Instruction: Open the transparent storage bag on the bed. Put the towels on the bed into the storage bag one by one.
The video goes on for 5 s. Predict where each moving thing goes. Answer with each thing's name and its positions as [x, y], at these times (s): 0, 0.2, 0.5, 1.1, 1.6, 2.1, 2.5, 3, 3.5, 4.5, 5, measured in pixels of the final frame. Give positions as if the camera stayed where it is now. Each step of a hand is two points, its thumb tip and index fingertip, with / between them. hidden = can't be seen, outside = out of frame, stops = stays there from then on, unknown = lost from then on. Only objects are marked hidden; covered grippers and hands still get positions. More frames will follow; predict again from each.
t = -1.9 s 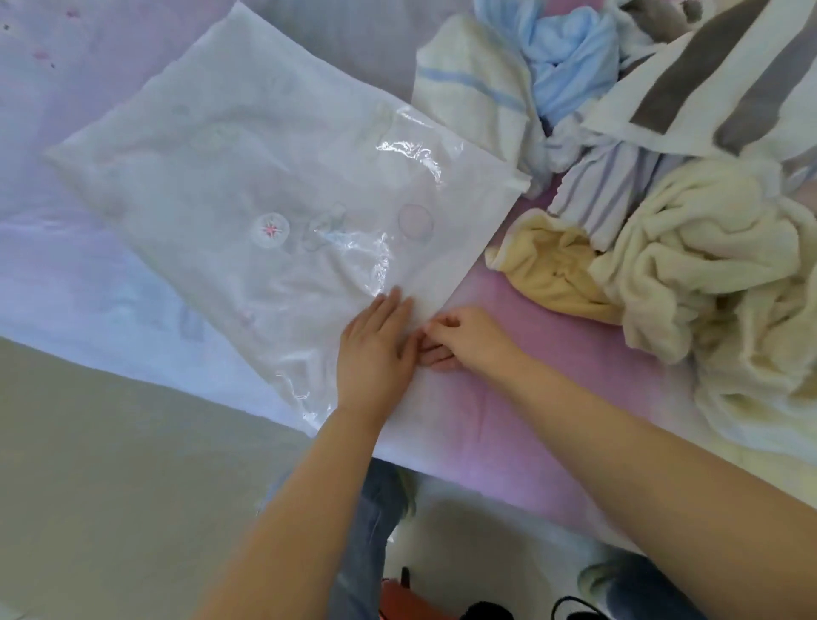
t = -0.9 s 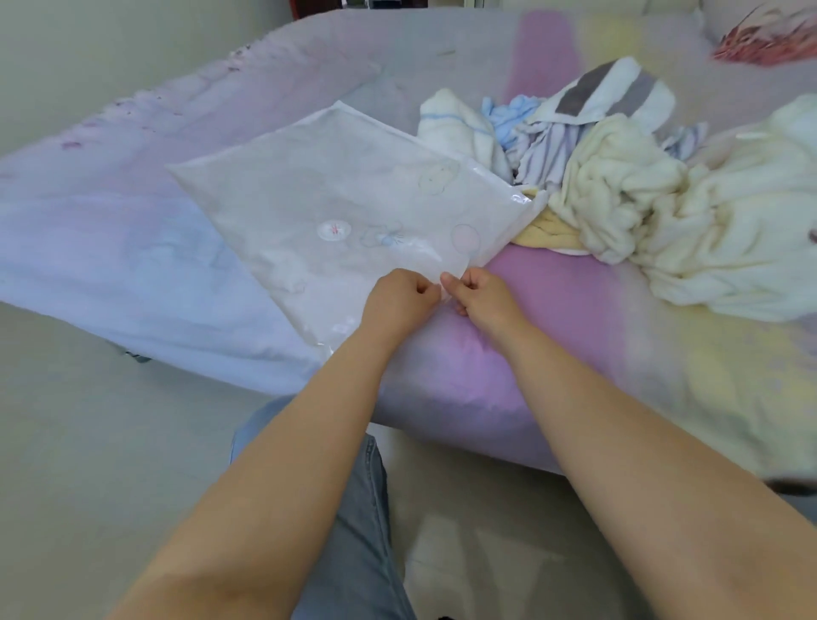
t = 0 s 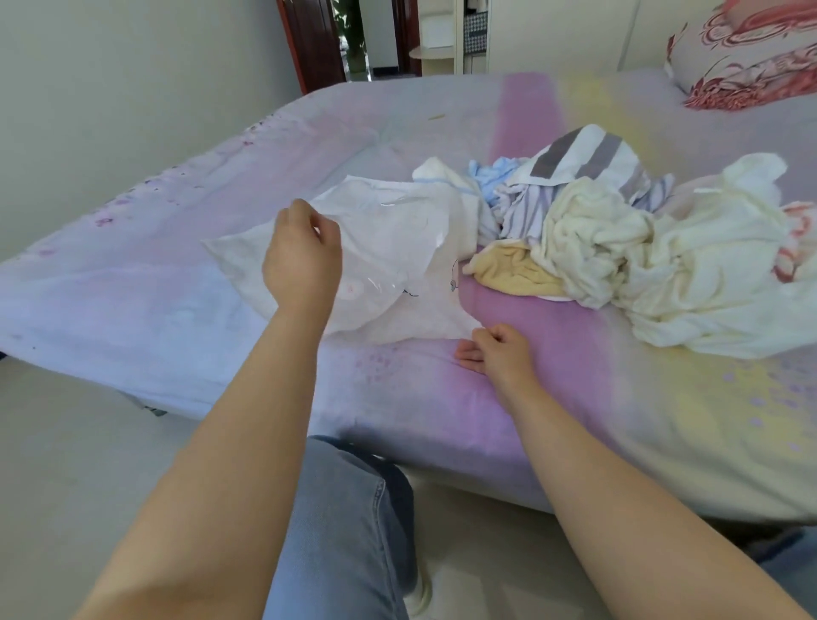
transparent storage bag: [364, 262] [355, 253] [376, 281] [415, 278] [407, 285] [386, 293] [381, 303] [358, 311] [353, 307] stops
cream towel: [689, 284] [689, 284] [689, 284] [689, 284] [655, 265] [590, 333] [532, 315] [512, 330] [480, 347] [344, 235] [344, 235]
small off-white towel: [747, 332] [747, 332] [747, 332] [747, 332] [747, 332] [747, 332] [747, 332] [747, 332] [747, 332] [736, 319] [589, 328]
left hand: [311, 222]/[312, 231] [259, 194]/[264, 201] [326, 248]/[342, 228] [415, 210]/[427, 192] [541, 216]/[547, 204] [507, 250]/[514, 234] [510, 295]/[522, 269] [457, 288]/[480, 258] [455, 288]/[467, 273] [457, 281]/[468, 263] [450, 283]/[452, 266]
right hand: [476, 334]/[482, 341] [482, 329]/[496, 330] [503, 333]/[495, 335] [557, 310]/[568, 298] [704, 303]/[705, 282] [571, 376]/[597, 343] [532, 309]/[549, 301] [616, 314]/[611, 269] [486, 366]/[481, 346] [628, 306]/[634, 284] [593, 329]/[621, 309]

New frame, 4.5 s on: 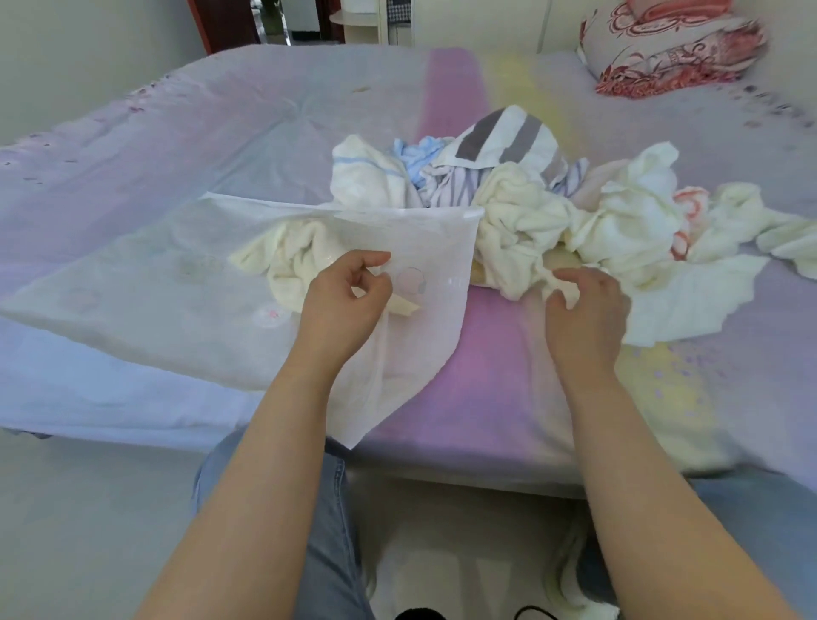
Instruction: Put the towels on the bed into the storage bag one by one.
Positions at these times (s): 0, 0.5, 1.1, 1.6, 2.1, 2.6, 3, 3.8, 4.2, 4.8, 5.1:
transparent storage bag: [268, 300] [278, 305] [255, 292] [234, 272] [248, 275] [240, 274] [238, 277] [240, 280] [233, 282] [215, 256] [239, 260]
small off-white towel: [645, 300] [511, 314] [343, 344] [302, 290] [199, 253] stops
large cream towel: [521, 226] [521, 226] [521, 226] [521, 226] [492, 241] [408, 314] [400, 328] [314, 303] [308, 313] [291, 256] [294, 246]
left hand: [381, 276]/[392, 255] [373, 278]/[375, 259] [267, 271]/[278, 267] [235, 264]/[223, 270] [292, 285]/[298, 252] [288, 317]/[288, 231] [278, 319]/[278, 246] [283, 304]/[295, 268] [263, 312]/[285, 275] [214, 265]/[232, 235] [239, 267]/[249, 242]
right hand: [552, 293]/[557, 271] [520, 319]/[546, 297] [352, 378]/[358, 354] [337, 311]/[308, 304] [469, 270]/[494, 221] [391, 333]/[413, 318] [346, 343]/[344, 297] [308, 344]/[316, 310] [334, 336]/[349, 298] [273, 286]/[307, 251] [415, 282]/[408, 266]

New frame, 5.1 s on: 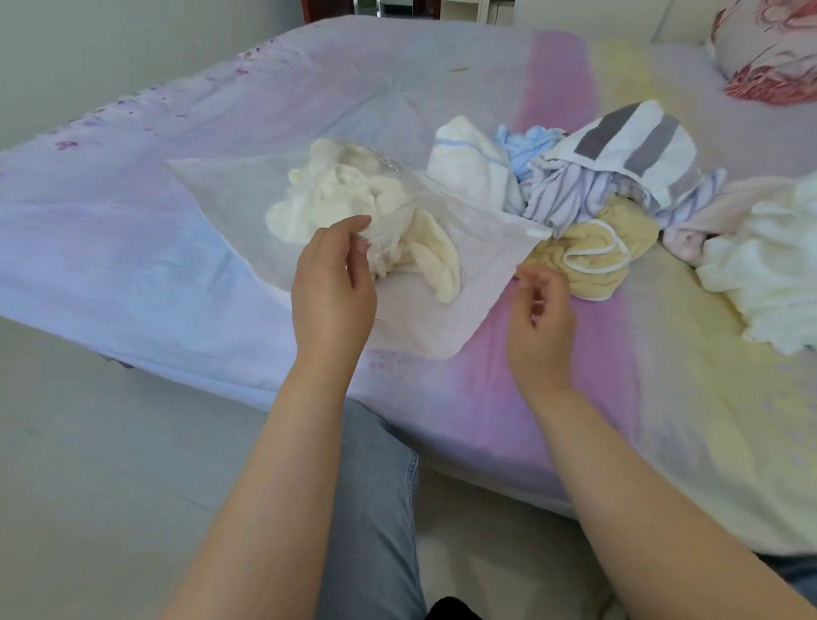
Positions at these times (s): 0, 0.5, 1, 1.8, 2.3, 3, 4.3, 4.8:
transparent storage bag: [357, 236] [367, 228] [373, 234] [364, 234] [379, 247] [379, 247] [354, 258] [339, 254]
yellow towel with white trim: [596, 249] [586, 256] [557, 371] [597, 317] [704, 492] [549, 371] [470, 340] [364, 295]
purple-striped white towel: [568, 192] [568, 192] [568, 192] [568, 192] [568, 192] [637, 268] [643, 281] [643, 281]
left hand: [355, 243]/[366, 219] [400, 253]/[414, 235] [417, 259]/[427, 241] [424, 263]/[427, 225] [614, 359]/[619, 320] [523, 351]/[522, 294] [424, 373]/[439, 399] [359, 353]/[365, 378]
right hand: [525, 285]/[519, 266] [557, 300]/[568, 287] [508, 369]/[528, 356] [610, 314]/[633, 281] unknown

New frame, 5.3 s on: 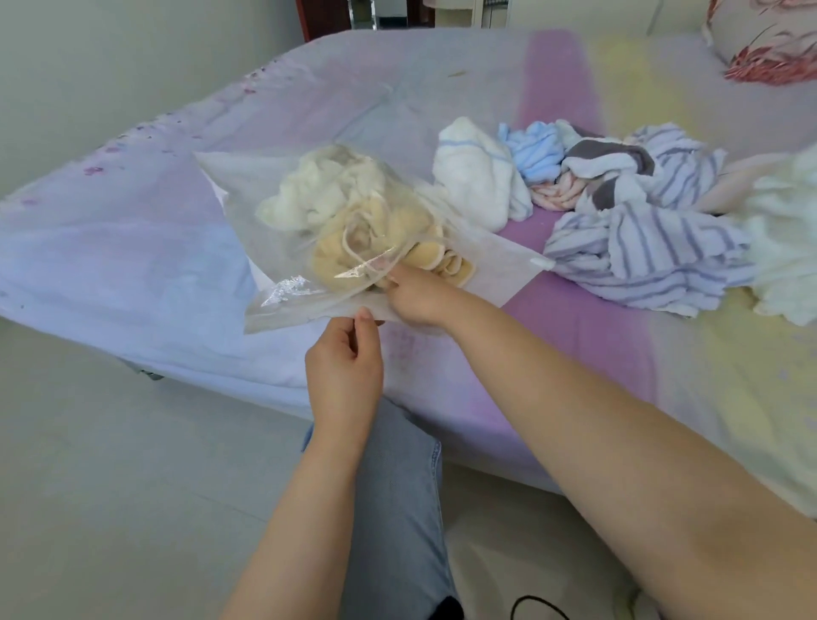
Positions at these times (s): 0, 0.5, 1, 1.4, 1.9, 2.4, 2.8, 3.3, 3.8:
transparent storage bag: [357, 236] [368, 254] [368, 254] [368, 254] [357, 231] [389, 250] [387, 249] [404, 256] [406, 247]
yellow towel with white trim: [383, 240] [431, 251] stops
purple-striped white towel: [645, 256] [640, 254] [624, 344] [620, 352] [460, 294] [382, 300] [378, 257] stops
gray and white wide-striped towel: [609, 170] [609, 170] [609, 170] [609, 170] [609, 170] [609, 170] [609, 170] [627, 231] [620, 289]
left hand: [355, 309]/[373, 332] [500, 329]/[504, 325] [601, 395]/[595, 293] [586, 362]/[551, 290] [361, 296]/[340, 263] [371, 219]/[372, 216] [358, 228]/[359, 249] [421, 237]/[424, 259] [457, 239]/[460, 253]
right hand: [385, 283]/[372, 274] [603, 268]/[650, 223] [586, 374]/[600, 358] [581, 388]/[574, 308] [458, 281]/[474, 250] [387, 298]/[372, 289] [358, 300]/[343, 303] [578, 284]/[626, 248] [556, 388]/[591, 401]

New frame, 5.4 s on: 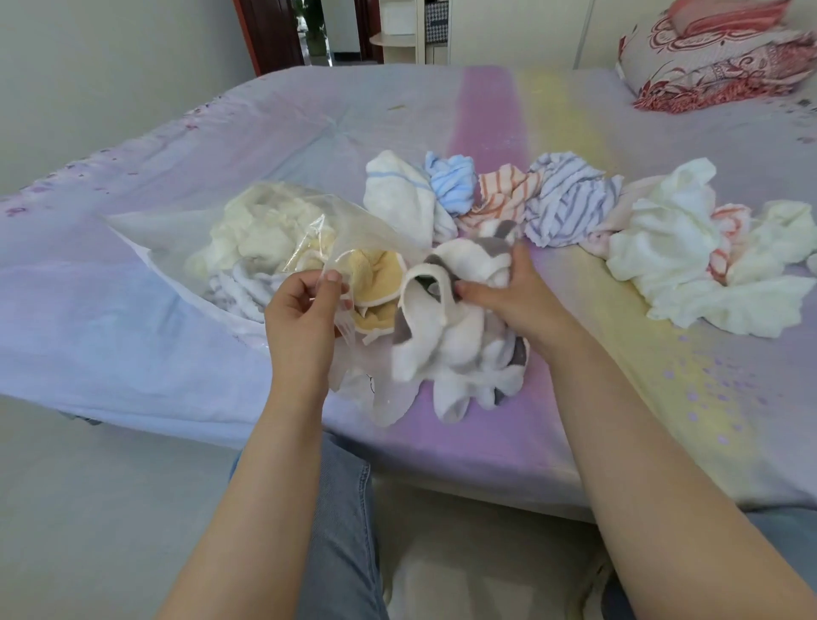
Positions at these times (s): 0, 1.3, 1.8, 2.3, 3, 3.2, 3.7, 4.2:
gray and white wide-striped towel: [460, 320] [365, 299] [362, 296] [301, 264] [299, 247] stops
white towel with blue stripe: [403, 198] [403, 198] [403, 198] [403, 198] [403, 198] [399, 196] [431, 214] [468, 339]
left hand: [335, 272]/[343, 281] [326, 282]/[353, 295] [347, 288]/[362, 269] [358, 289]/[375, 282] [327, 268]/[338, 263] [315, 276]/[332, 265] [324, 273]/[339, 261] [342, 265]/[361, 246]
right hand: [452, 289]/[481, 244] [346, 356]/[343, 345] [347, 376]/[345, 315] [341, 322]/[333, 334] [446, 223]/[433, 207] [402, 254]/[405, 260] [476, 246]/[478, 240] [478, 393]/[476, 392]

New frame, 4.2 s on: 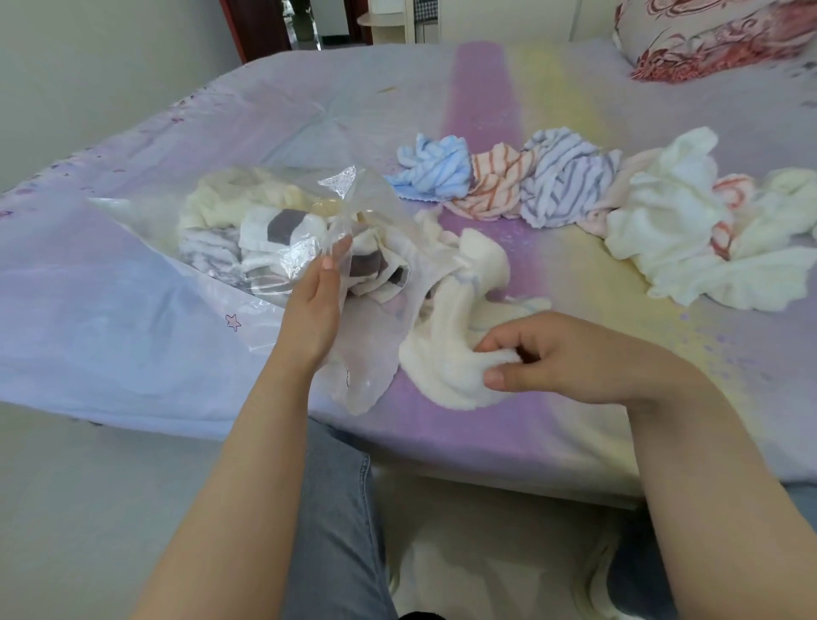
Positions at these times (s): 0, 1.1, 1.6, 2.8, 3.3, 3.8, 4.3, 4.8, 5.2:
transparent storage bag: [294, 262] [285, 268] [288, 271] [277, 268] [300, 267] [311, 254] [311, 254] [302, 255] [297, 262]
white towel with blue stripe: [462, 326] [421, 347] [402, 370] [336, 262] [343, 263] stops
light blue towel: [434, 169] [434, 169] [434, 169] [434, 169] [434, 169] [425, 162] [420, 174] [465, 281] [462, 303]
left hand: [330, 255]/[350, 234] [333, 265]/[365, 251] [338, 277]/[358, 252] [300, 272]/[333, 255] [369, 269]/[386, 255] [393, 291]/[392, 278] [399, 306]/[397, 289] [392, 305]/[399, 293] [371, 276]/[394, 257]
right hand: [473, 382]/[471, 380] [393, 353]/[401, 285] [394, 389]/[419, 300] [326, 313]/[323, 292] [500, 280]/[482, 268] [455, 211]/[444, 194] [443, 211]/[439, 205] [478, 346]/[491, 332] [447, 338]/[447, 308]

